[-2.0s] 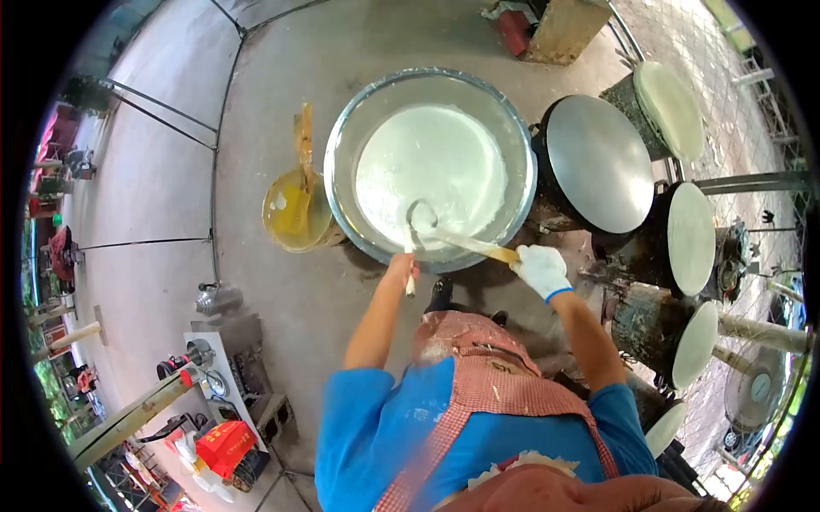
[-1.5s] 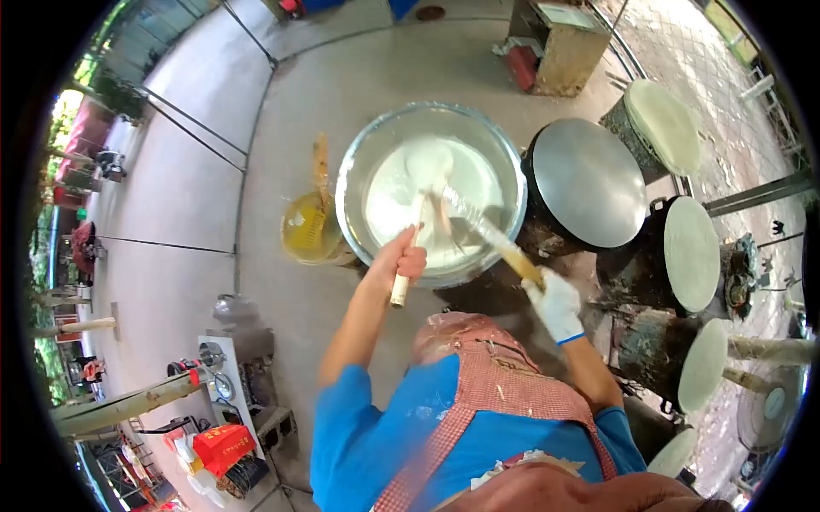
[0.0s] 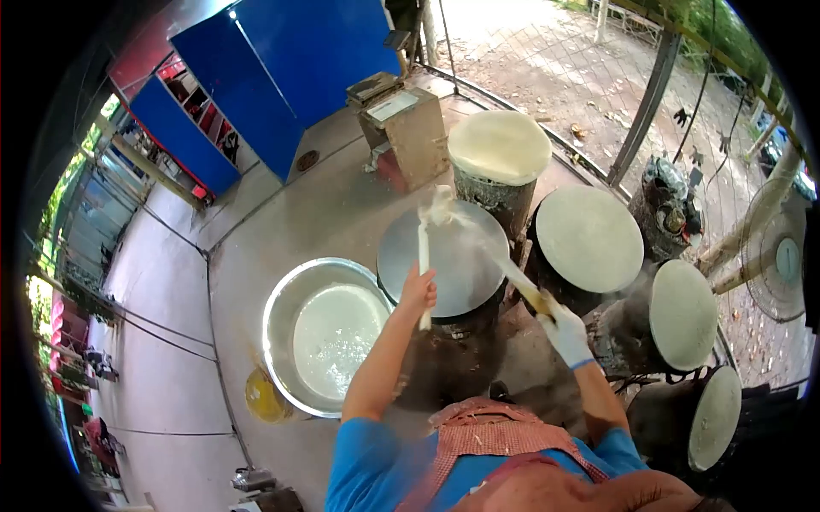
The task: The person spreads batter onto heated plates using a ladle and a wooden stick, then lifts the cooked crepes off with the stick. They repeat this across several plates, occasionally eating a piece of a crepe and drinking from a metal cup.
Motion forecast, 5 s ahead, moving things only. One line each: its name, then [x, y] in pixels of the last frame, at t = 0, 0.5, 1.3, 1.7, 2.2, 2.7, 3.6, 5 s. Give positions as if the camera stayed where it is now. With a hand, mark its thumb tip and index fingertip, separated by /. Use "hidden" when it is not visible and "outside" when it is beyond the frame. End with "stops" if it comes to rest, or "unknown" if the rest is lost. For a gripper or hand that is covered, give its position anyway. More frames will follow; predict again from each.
metal ladle with pale handle: [424, 246] [419, 216] [319, 354] [344, 346] [353, 362] [351, 377] [357, 399] [327, 437]
long flat wooden spreading stick: [510, 269] [473, 252] [484, 241] [459, 247] [441, 254] [457, 254] [455, 265] [476, 319]
left hand: [434, 272]/[431, 265] [418, 255]/[413, 232] [339, 388]/[322, 373] [362, 383]/[354, 373] [384, 389]/[372, 382] [387, 398]/[375, 394] [391, 414]/[382, 411] [345, 468]/[341, 450]
right hand: [542, 316]/[546, 294] [495, 286]/[500, 282] [479, 266]/[479, 267] [481, 272]/[480, 269] [483, 264]/[487, 269] [496, 255]/[488, 253] [499, 250]/[491, 250] [493, 351]/[499, 348]

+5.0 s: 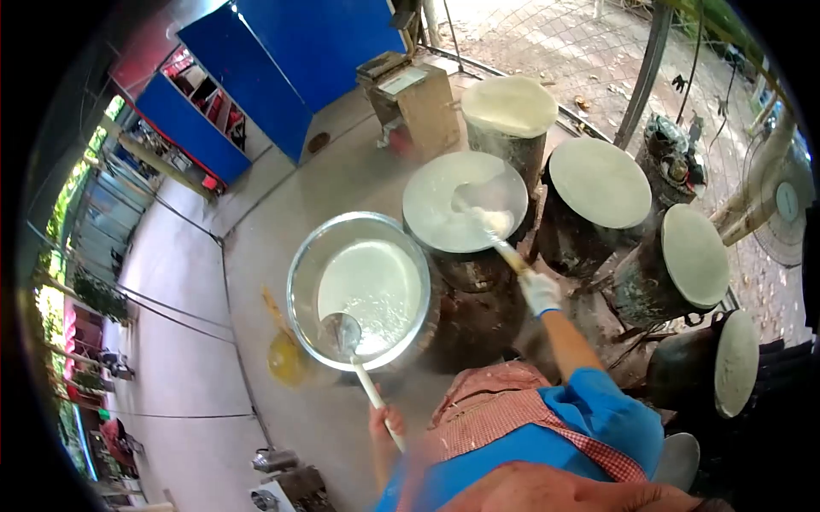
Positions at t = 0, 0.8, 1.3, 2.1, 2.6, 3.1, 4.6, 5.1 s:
metal ladle with pale handle: [360, 371] [405, 323] [403, 329] [393, 295] [444, 234] [392, 314] hidden hidden
long flat wooden spreading stick: [502, 247] [528, 213] [488, 216] [504, 210] [493, 245] [419, 261] hidden hidden
left hand: [379, 404]/[375, 385] [422, 356]/[420, 340] [417, 361]/[415, 357] [402, 317]/[401, 307] [460, 243]/[454, 246] [398, 324]/[399, 321] outside outside
right hand: [521, 277]/[526, 276] [546, 232]/[539, 233] [505, 234]/[506, 228] [529, 225]/[532, 223] [514, 275]/[519, 271] [468, 301]/[467, 279] [269, 499]/[272, 496] [267, 505]/[270, 501]

